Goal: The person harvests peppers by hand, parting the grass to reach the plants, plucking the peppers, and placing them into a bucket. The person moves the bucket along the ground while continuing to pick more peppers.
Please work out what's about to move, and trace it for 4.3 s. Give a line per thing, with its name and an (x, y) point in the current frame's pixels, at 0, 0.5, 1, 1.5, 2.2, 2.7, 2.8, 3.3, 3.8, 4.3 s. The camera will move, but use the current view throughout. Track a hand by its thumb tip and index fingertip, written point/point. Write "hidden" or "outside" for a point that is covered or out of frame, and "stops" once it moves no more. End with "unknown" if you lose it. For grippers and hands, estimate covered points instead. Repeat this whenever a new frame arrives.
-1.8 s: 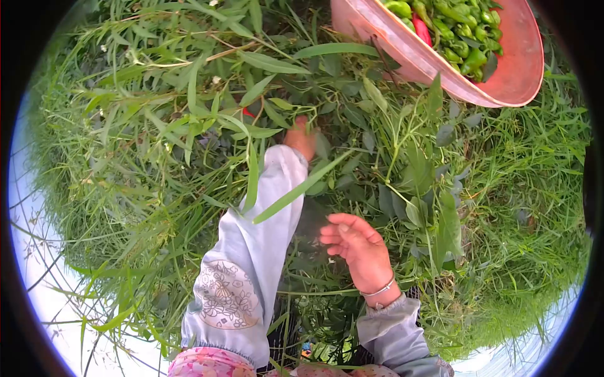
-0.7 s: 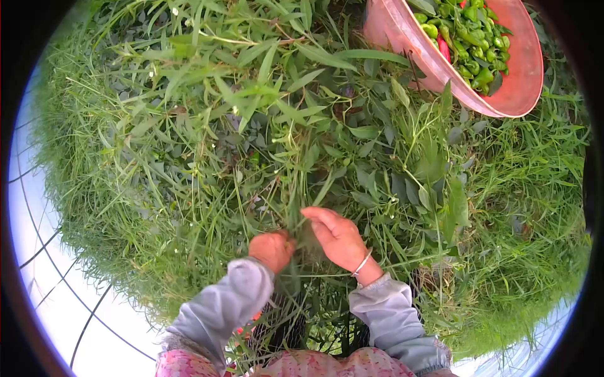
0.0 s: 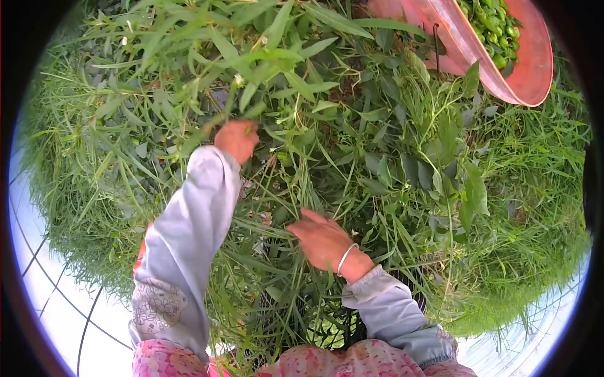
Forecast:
handful of green peppers: hidden hidden (230, 150) (203, 199) (254, 147) (254, 151) (241, 160) (200, 171) (173, 182) (192, 174)
small red pepper: (260, 87) (260, 87) (260, 87) (260, 87) (260, 87) (260, 87) (260, 87) (260, 87) (244, 113) (303, 173)
left hand: (251, 135)/(245, 131) (239, 147)/(230, 139) (227, 157)/(224, 143) (216, 195)/(213, 179) (259, 127)/(259, 111) (263, 124)/(268, 113) (249, 130)/(255, 118) (193, 141)/(207, 129) (175, 157)/(183, 148) (195, 148)/(208, 139)
right hand: (307, 241)/(294, 228) (303, 243)/(292, 226) (300, 243)/(292, 225) (298, 244)/(290, 226) (299, 246)/(291, 227) (308, 224)/(290, 208) (312, 207)/(298, 193) (277, 134)/(268, 128) (205, 134)/(208, 111) (250, 160)/(242, 156)

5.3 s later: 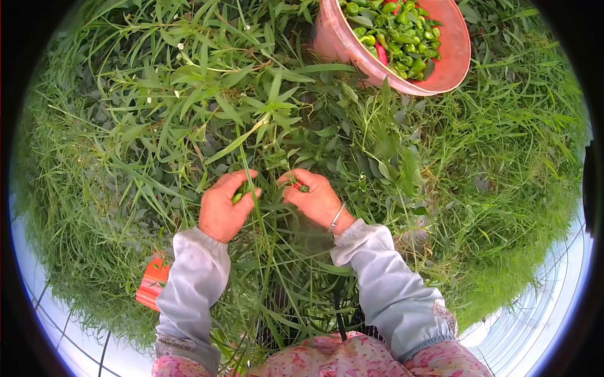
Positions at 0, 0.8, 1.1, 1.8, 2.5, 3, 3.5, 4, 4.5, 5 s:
handful of green peppers: (240, 195) (335, 209) hidden hidden hidden hidden hidden hidden hidden hidden
left hand: (250, 190)/(249, 169) (342, 227)/(343, 220) (326, 191)/(333, 157) (294, 157)/(292, 149) (284, 236)/(284, 223) (251, 206)/(250, 192) (307, 247)/(308, 240) (264, 186)/(262, 183) (252, 207)/(254, 199) (273, 184)/(269, 179)
right hand: (284, 193)/(282, 184) (342, 193)/(344, 187) (395, 158)/(388, 152) (389, 103)/(380, 90) (314, 215)/(306, 212) (312, 213)/(305, 209) (291, 219)/(278, 213) (301, 221)/(295, 217) (302, 224)/(297, 221) (297, 222)/(290, 217)

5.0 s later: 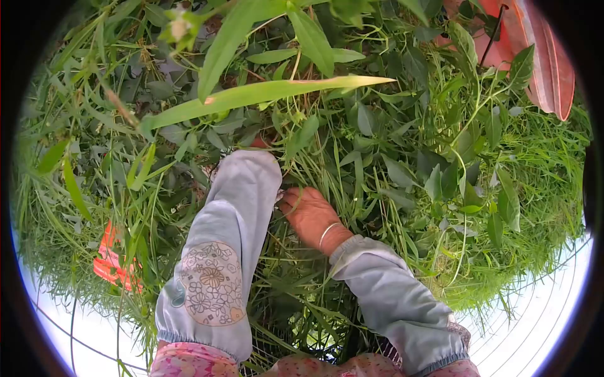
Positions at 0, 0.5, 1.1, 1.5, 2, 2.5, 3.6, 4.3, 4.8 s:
left hand: (262, 145)/(258, 137) (251, 149)/(248, 137) (280, 259)/(270, 233) (301, 264)/(295, 238) (298, 268)/(306, 244) (287, 251)/(295, 232) (165, 37)/(185, 6) (260, 54)/(243, 38) (252, 50)/(244, 38)
right hand: (292, 215)/(283, 205) (295, 221)/(281, 210) (299, 248)/(288, 227) (297, 271)/(280, 232) (299, 281)/(315, 269) (295, 323)/(302, 310) (372, 226)/(374, 209) (299, 281)/(296, 265) (312, 271)/(310, 254)

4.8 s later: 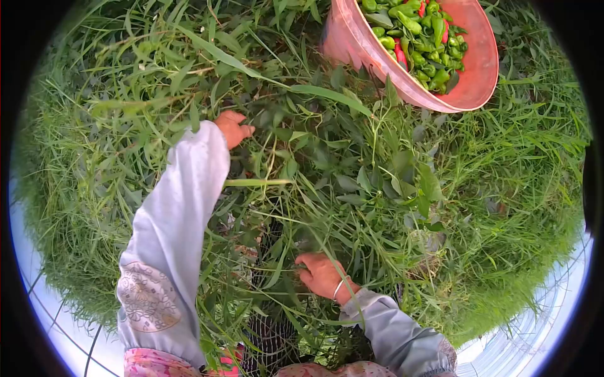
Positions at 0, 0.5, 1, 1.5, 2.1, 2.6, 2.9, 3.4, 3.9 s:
slender green pepper: hidden hidden hidden (300, 94) (296, 96) (286, 89) (261, 131) hidden hidden
left hand: (250, 133)/(245, 124) (246, 47)/(242, 50) (305, 119)/(306, 101) (257, 229)/(262, 214) (208, 159)/(205, 146) (157, 180)/(161, 170) (126, 179)/(130, 155) (139, 165)/(138, 161) (92, 185)/(92, 163)
right hand: (302, 271)/(301, 260) (300, 231)/(298, 222) (274, 128)/(277, 109) (278, 75)/(290, 59) (276, 78)/(280, 72) (268, 71)/(268, 71) (243, 118)/(240, 122) (174, 204)/(177, 188) (153, 194)/(169, 191)

